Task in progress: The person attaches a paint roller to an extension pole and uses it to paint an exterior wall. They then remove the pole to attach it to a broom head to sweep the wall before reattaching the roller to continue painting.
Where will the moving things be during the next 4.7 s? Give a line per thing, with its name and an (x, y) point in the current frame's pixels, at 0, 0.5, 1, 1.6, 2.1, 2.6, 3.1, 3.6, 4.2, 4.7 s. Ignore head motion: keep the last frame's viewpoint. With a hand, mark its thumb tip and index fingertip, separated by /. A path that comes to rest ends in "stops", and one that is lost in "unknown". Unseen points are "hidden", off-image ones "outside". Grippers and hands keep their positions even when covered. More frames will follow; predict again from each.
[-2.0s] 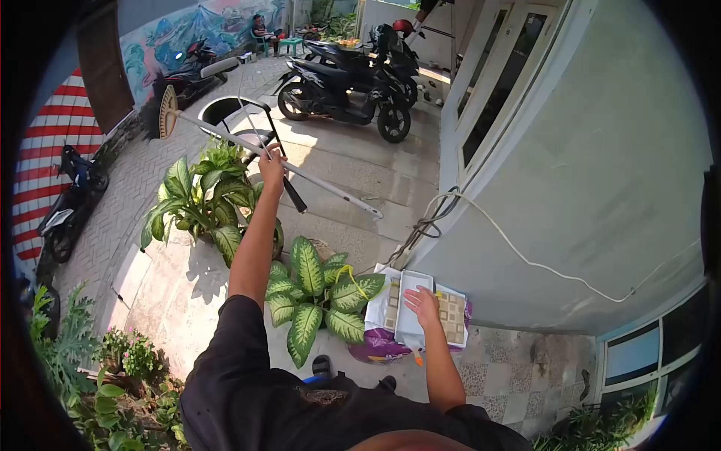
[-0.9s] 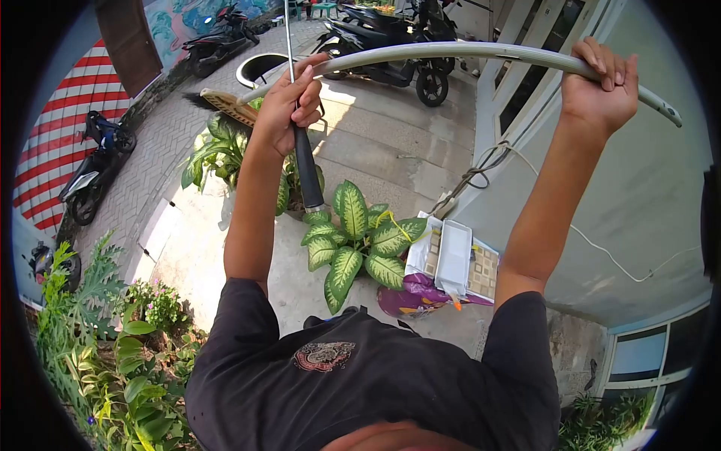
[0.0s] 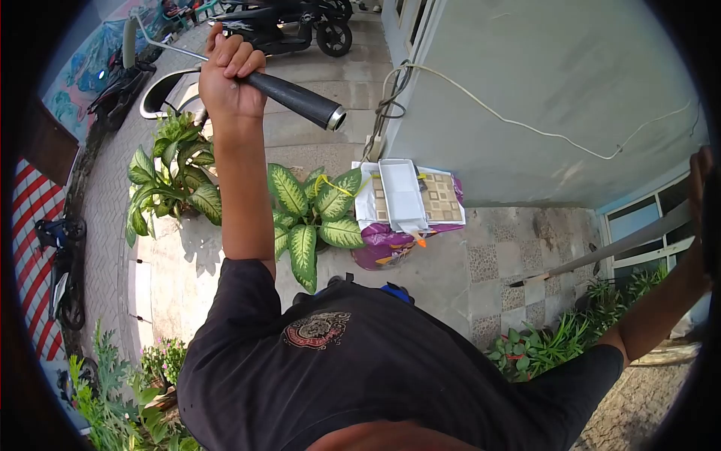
paint roller with black handle: (270, 87) (437, 126) (494, 157) (510, 172) (514, 169) (525, 176) (496, 181) (495, 177) (490, 174) (476, 173)
broom with long gray pole: (625, 242) (537, 203) (559, 221) (555, 227) (547, 223) (547, 233) (539, 232) (531, 227) (532, 225) (525, 221)
left hand: (216, 35)/(217, 24) (394, 57)/(401, 45) (468, 91)/(477, 81) (497, 109)/(504, 103) (505, 106)/(514, 98) (515, 121)/(527, 119) (473, 113)/(483, 140) (475, 110)/(480, 144) (468, 106)/(474, 139) (449, 114)/(456, 141)

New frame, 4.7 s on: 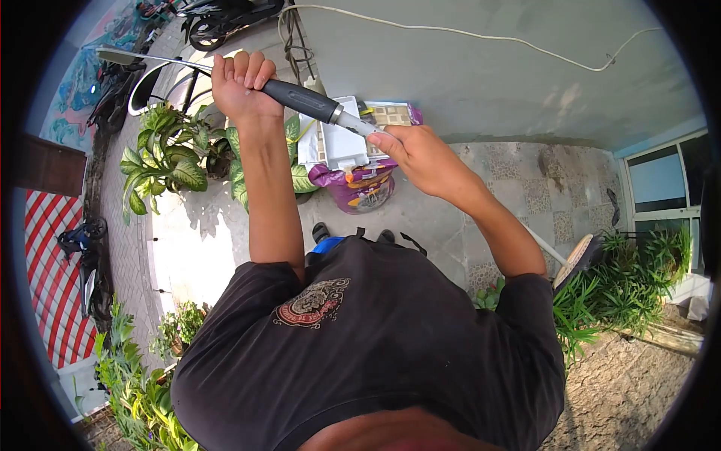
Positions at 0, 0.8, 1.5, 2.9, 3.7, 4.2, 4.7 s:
paint roller with black handle: (284, 92) (242, 94) (204, 80) (198, 68) (212, 64) (217, 53) (219, 71)
broom with long gray pole: (370, 132) (395, 158) (390, 175) (374, 163) (370, 188) (385, 178) (388, 160)
left hand: (214, 57)/(226, 76) (164, 63)/(182, 71) (129, 54)/(144, 68) (140, 34)/(152, 44) (166, 14)/(169, 34) (180, 16)/(193, 20) (187, 55)/(192, 59)
right hand: (373, 136)/(397, 156) (404, 170)/(416, 175) (425, 210)/(439, 217) (427, 209)/(440, 220) (415, 226)/(430, 248) (425, 219)/(436, 234) (427, 212)/(434, 224)

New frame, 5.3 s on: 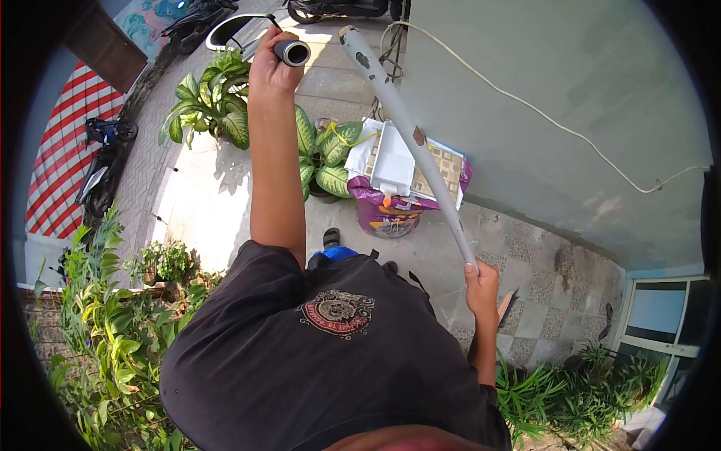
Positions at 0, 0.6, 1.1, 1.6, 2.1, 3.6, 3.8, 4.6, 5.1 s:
paint roller with black handle: (284, 50) (270, 43) (277, 43) (288, 41) (296, 43) (312, 27) (314, 32) (322, 33) (330, 25)
broom with long gray pole: (439, 189) (428, 192) (435, 195) (450, 186) (460, 180) (427, 183) (427, 188) stops
left hand: (270, 25)/(271, 32) (263, 26)/(260, 32) (261, 32)/(261, 32) (243, 28)/(251, 32) (249, 20)/(257, 25) outside outside outside outside
right hand: (463, 262)/(468, 275) (457, 263)/(463, 275) (461, 261)/(467, 276) (475, 252)/(481, 268) (491, 246)/(496, 259) (455, 241)/(456, 255) (454, 246)/(458, 256) (452, 243)/(448, 253) (447, 240)/(436, 257)

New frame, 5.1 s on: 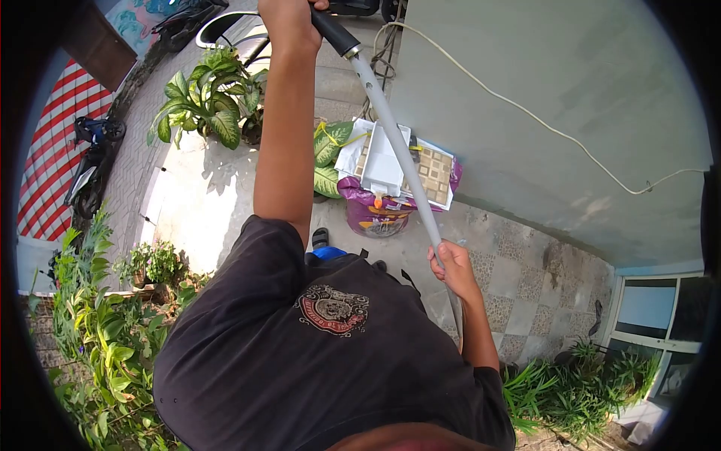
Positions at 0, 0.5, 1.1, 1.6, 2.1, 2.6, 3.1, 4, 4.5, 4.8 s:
paint roller with black handle: (328, 25) (346, 44) (377, 49) (553, 79) (595, 92) (649, 135) (659, 138) (648, 156) (653, 158) (628, 133)
broom with long gray pole: (419, 195) (422, 186) (428, 196) (508, 202) (517, 208) (580, 212) (592, 200) (582, 211) (579, 214) (576, 218)
left hand: outside outside outside outside/(572, 8) (637, 34)/(629, 45) unknown
right hand: (441, 243)/(430, 259) (439, 246)/(442, 260) (442, 250)/(440, 273) (496, 234)/(491, 244) (513, 233)/(493, 250) (576, 232)/(563, 242) (590, 224)/(577, 237) (582, 230)/(567, 241) (576, 228)/(570, 236) (576, 243)/(575, 251)

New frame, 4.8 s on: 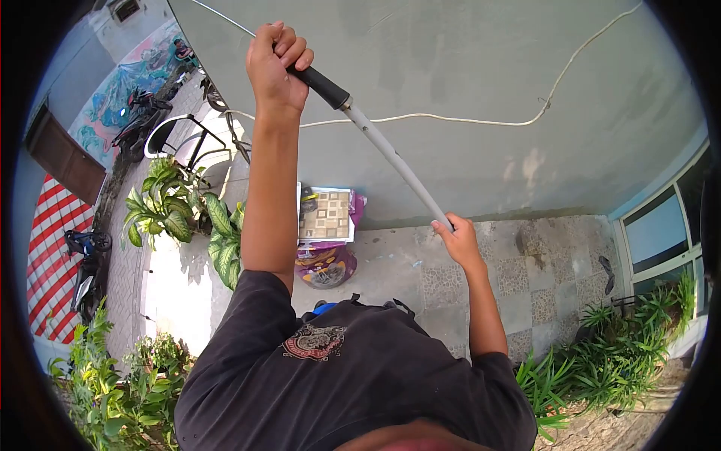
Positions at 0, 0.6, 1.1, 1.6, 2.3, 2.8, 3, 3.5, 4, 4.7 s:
paint roller with black handle: (314, 79) (288, 100) (386, 57) (474, 78) (511, 78) (527, 91) (563, 98) (561, 56) (561, 52) (543, 62)
broom with long gray pole: (422, 193) (413, 195) (436, 186) (475, 199) (502, 215) (522, 236) (532, 234) (522, 224) (515, 198) (519, 196)
left hand: (284, 24)/(276, 38) (242, 50)/(252, 68) outside/(371, 10) (479, 7)/(469, 37) (516, 6)/(518, 32) (525, 15)/(520, 40) (566, 29)/(562, 55) (579, 50)/(569, 70) (571, 2)/(563, 17) (548, 2)/(541, 19)
right hand: (433, 219)/(446, 228) (429, 223)/(445, 234) (435, 223)/(437, 241) (471, 226)/(473, 236) (490, 233)/(490, 245) (512, 270)/(512, 278) (523, 274)/(522, 281) (527, 279)/(527, 288) (511, 254)/(517, 268) (532, 241)/(532, 251)

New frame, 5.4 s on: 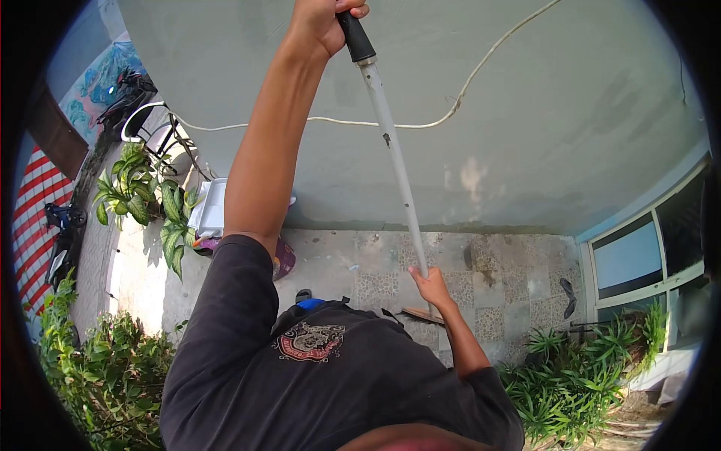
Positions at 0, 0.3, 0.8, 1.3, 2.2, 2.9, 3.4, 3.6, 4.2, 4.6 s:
paint roller with black handle: (353, 29) (360, 26) (350, 63) (346, 44) (358, 71) (390, 60) (399, 63) (378, 43) (379, 3) (350, 7)
broom with long gray pole: (411, 216) (433, 203) (438, 212) (421, 219) (436, 221) (415, 211) (421, 216) (414, 222) (414, 204) (409, 207)
left hand: outside outside outside/(320, 18) outside outside/(334, 23) outside (418, 10)/(405, 35) (409, 32)/(393, 60) (411, 25)/(405, 51) (399, 14)/(375, 32)
right hand: (411, 267)/(421, 284) (439, 249)/(441, 264) (463, 256)/(463, 269) (429, 268)/(436, 283) (460, 262)/(460, 274) (414, 259)/(419, 275) (420, 262)/(422, 276) (412, 268)/(416, 283) (410, 262)/(416, 273) (412, 259)/(419, 269)

